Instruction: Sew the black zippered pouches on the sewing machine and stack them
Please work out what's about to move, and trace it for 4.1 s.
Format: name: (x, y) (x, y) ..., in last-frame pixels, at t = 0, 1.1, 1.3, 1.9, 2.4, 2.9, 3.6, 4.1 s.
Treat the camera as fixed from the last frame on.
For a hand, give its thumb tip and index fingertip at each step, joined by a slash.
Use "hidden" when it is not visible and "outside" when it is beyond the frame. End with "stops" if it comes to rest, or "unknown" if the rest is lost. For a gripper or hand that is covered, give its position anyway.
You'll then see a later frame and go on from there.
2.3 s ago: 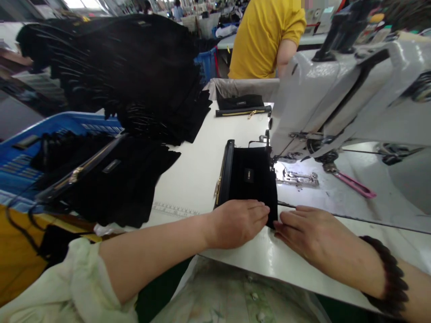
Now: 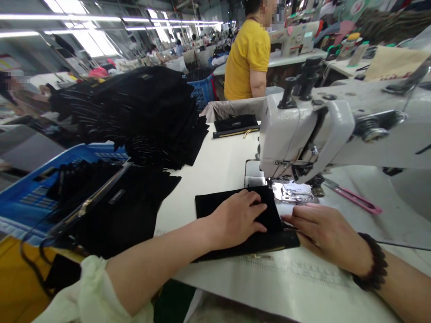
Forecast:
black zippered pouch: (241, 221) (237, 207) (234, 205) (235, 205) (234, 192) (236, 191) (235, 184) (236, 176)
left hand: (269, 230)/(267, 208) (270, 232)/(271, 205) (269, 236)/(272, 213) (269, 232)/(273, 228) (265, 210)/(272, 207) (261, 213)/(271, 210) (264, 208)/(267, 207) (263, 201)/(264, 200)
right hand: (290, 225)/(280, 219) (294, 225)/(280, 218) (293, 230)/(282, 217) (291, 233)/(281, 230) (285, 213)/(278, 203) (305, 226)/(313, 229) (281, 210)/(278, 214) (283, 207)/(275, 202)

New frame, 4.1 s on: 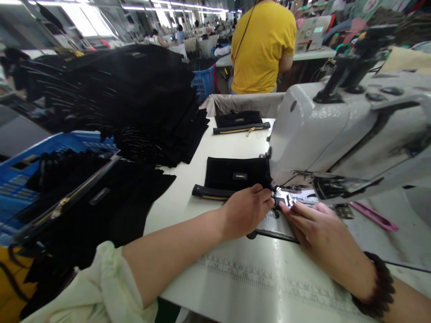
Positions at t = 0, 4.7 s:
black zippered pouch: (238, 179) (239, 133)
left hand: (267, 209)/(268, 208) outside/(186, 310)

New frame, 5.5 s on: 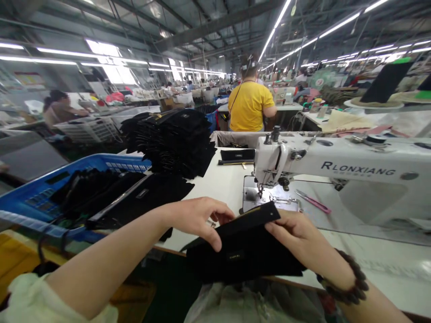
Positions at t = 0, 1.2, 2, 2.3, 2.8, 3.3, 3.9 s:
black zippered pouch: (241, 248) (225, 227) (237, 217) (237, 218) (235, 215) stops
left hand: (224, 250)/(240, 226) (243, 188)/(238, 196) (256, 200)/(255, 201) (257, 199)/(256, 201) (255, 195)/(255, 199) (256, 199)/(254, 199) (249, 192)/(245, 193)
right hand: (264, 225)/(256, 231) (267, 232)/(286, 252) (272, 233)/(272, 244) (272, 225)/(268, 227) (271, 221)/(267, 223) (268, 221)/(267, 226) (268, 214)/(263, 218)

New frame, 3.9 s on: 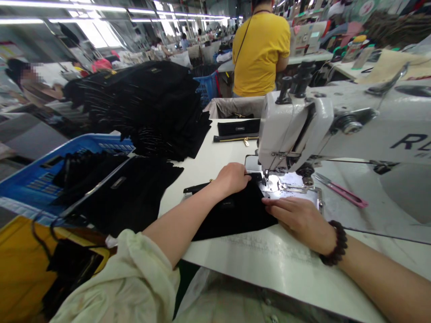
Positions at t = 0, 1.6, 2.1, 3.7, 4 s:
black zippered pouch: (230, 207) (238, 192) stops
right hand: (274, 212)/(267, 214) (273, 209)/(267, 210) (273, 214)/(265, 215) (308, 170)/(315, 182) (285, 194)/(284, 197)

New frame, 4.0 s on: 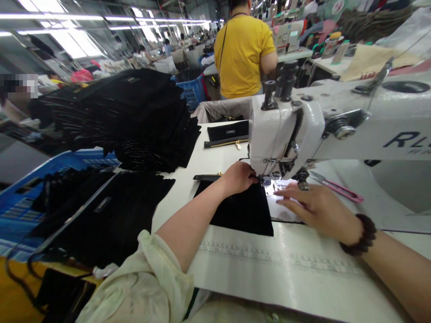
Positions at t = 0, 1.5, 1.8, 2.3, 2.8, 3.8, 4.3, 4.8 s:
black zippered pouch: (235, 203) hidden (225, 176) (244, 173) (227, 189) (228, 189) (228, 182) (229, 183)
right hand: (282, 199)/(281, 202) (304, 228)/(298, 208) (262, 197)/(271, 185) (260, 210)/(266, 207) (267, 220)/(274, 221) (273, 219)/(276, 225) (270, 219)/(269, 216) (272, 221)/(271, 217)

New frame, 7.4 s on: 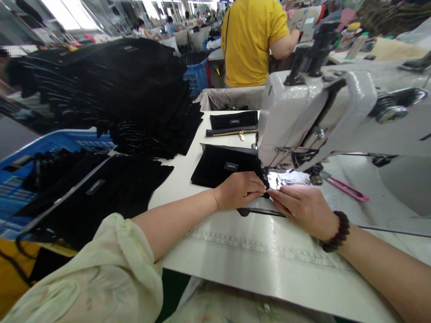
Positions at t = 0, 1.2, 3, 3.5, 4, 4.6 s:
black zippered pouch: (230, 168) (230, 157) (259, 183) (255, 201) (249, 224) (248, 231)
left hand: (266, 194)/(269, 195) (262, 182)/(260, 183) unknown
right hand: (272, 197)/(270, 194) (272, 202)/(267, 194) (275, 229)/(282, 216) unknown

